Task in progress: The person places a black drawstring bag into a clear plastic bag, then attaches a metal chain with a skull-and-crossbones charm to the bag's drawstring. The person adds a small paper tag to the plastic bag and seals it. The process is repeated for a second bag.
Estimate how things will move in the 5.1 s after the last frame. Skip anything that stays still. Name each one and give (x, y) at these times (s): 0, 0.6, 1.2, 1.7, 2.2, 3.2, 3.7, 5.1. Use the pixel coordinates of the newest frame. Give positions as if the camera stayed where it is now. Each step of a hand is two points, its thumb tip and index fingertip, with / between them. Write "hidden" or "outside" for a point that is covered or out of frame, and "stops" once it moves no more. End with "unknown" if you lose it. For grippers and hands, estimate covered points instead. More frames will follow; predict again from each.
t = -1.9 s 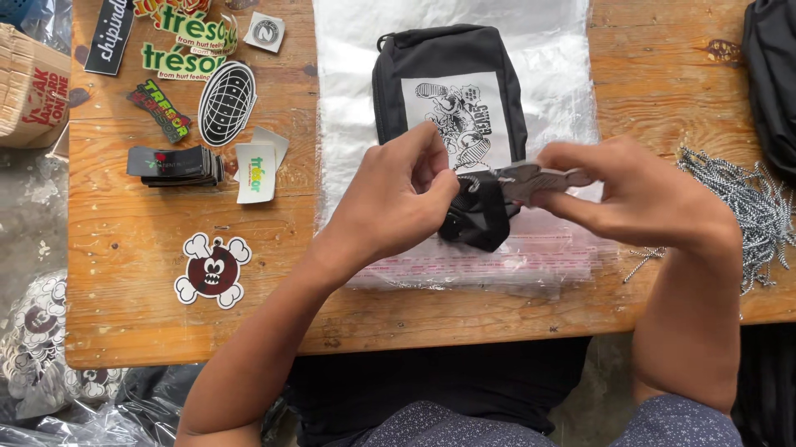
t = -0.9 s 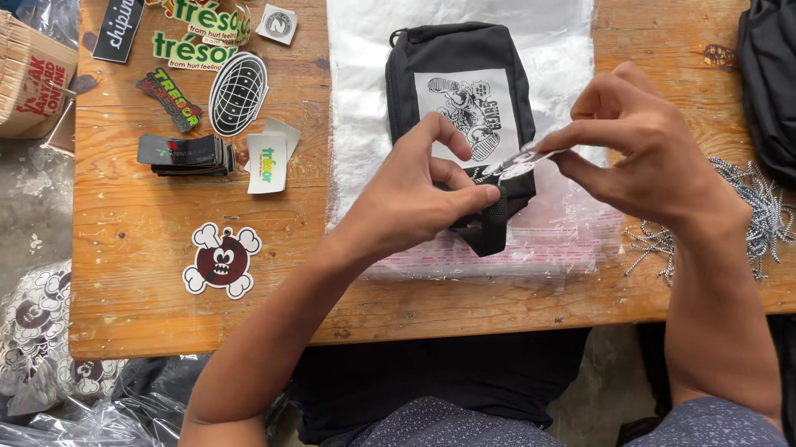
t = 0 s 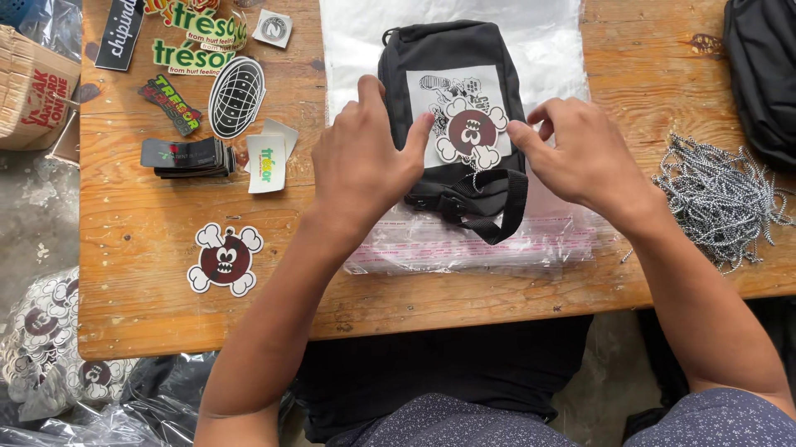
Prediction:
black pouch with white printed patch: (454, 119) (468, 107) (567, 119) (635, 209) (616, 224) (626, 292) (619, 223) (563, 100)
skull-and-crossbones tag: (471, 132) (486, 119) (572, 143) (642, 219) (621, 224) (638, 286) (590, 210) (550, 91)
clear self-seal plastic bag: (456, 127) (456, 127) (456, 127) (456, 127) (491, 147) (551, 143) (564, 164) (553, 143)
left hand: (427, 117)/(382, 106) (472, 114)/(465, 94) (572, 152)/(540, 124) (496, 160)/(470, 139) (446, 219)/(444, 188) (515, 158)/(501, 160) (550, 200)/(575, 183) (570, 322)/(585, 222)
right hand: (511, 125)/(530, 128) (517, 107)/(559, 98) (575, 191)/(588, 163) (663, 238)/(675, 196) (638, 236)/(647, 215) (661, 302)/(658, 267) (601, 230)/(628, 208) (570, 133)/(585, 121)

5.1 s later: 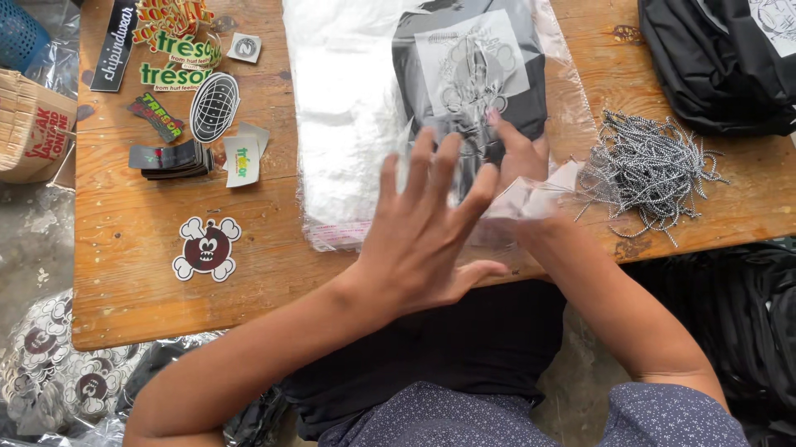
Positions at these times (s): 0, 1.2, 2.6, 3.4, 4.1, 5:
black pouch with white printed patch: (470, 77) (447, 87) (443, 94) stops
skull-and-crossbones tag: (471, 77) (451, 75) (438, 113) stops
clear self-seal plastic bag: (454, 106) (424, 117) (425, 122) (423, 130) stops
left hand: (504, 272)/(491, 171) (347, 242)/(354, 208) (393, 280)/(369, 230) (422, 121)/(402, 62) (422, 125)/(400, 69) (421, 124)/(399, 70)
right hand: (494, 112)/(509, 102) (469, 93)/(471, 98) (538, 250)/(544, 260) (427, 123)/(450, 72) stops

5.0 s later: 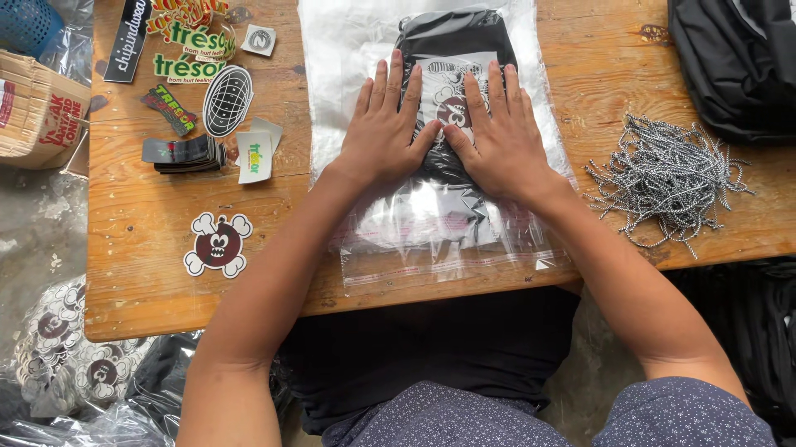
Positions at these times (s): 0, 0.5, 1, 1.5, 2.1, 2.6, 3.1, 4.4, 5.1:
small white trésor paper tag: (255, 156) (255, 156) (248, 159) (241, 162) (236, 161) (252, 140) (475, 157) (462, 101) (465, 67)
left hand: (439, 123)/(418, 66) (437, 123)/(418, 68) (301, 124)/(295, 94) (188, 191)/(175, 164) (187, 193)/(180, 166) (235, 179)/(224, 149) (433, 201)/(432, 156) (468, 203)/(473, 210) (395, 239)/(431, 199)
right hand: (446, 126)/(468, 73) (445, 126)/(466, 75) (350, 115)/(361, 75) (260, 189)/(251, 167) (251, 182)/(255, 179) (285, 144)/(273, 144) (502, 178)/(489, 165) (447, 172)/(461, 186) (435, 233)/(480, 163)

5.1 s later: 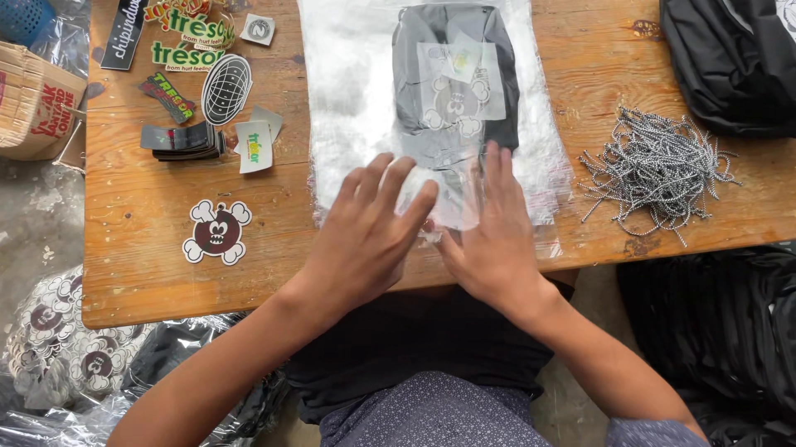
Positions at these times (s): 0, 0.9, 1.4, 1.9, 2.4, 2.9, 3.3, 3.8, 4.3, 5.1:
black pouch with white printed patch: (455, 87) (455, 87) (455, 87) (455, 87) (454, 108) stops
skull-and-crossbones tag: (456, 101) (456, 101) (456, 101) (456, 101) (455, 130) stops
clear self-seal plastic bag: (435, 122) (436, 132) (433, 129) (430, 111) stops
small white trésor paper tag: (461, 58) (461, 58) (461, 58) (461, 58) (459, 81) (461, 85) stops
left hand: (391, 227)/(427, 187) (322, 251)/(373, 195) (352, 230)/(384, 190) (342, 216)/(380, 186) (343, 164)/(358, 182) (333, 142)/(330, 167) (325, 147)/(325, 165) (328, 140)/(319, 155) (335, 142)/(322, 152) (328, 152)/(299, 151)
right hand: (430, 222)/(474, 154) (533, 232)/(539, 184) (519, 239)/(499, 189) (554, 187)/(515, 177) (560, 144)/(539, 164) (538, 118)/(537, 151) (539, 153)/(532, 173) (538, 138)/(535, 157) (522, 147)/(540, 172) (521, 148)/(541, 175)

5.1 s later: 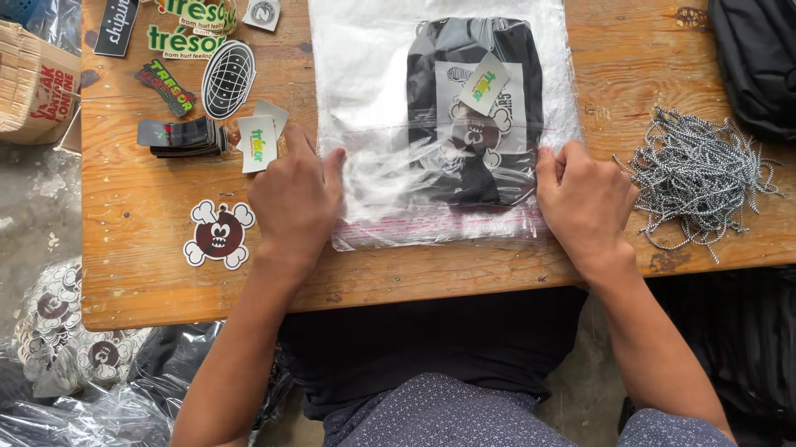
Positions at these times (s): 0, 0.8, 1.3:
left hand: (338, 152)/(306, 152) (389, 204)/(422, 154) (387, 197)/(420, 153)
right hand: (548, 151)/(568, 180) (549, 151)/(572, 169) (491, 197)/(513, 128)

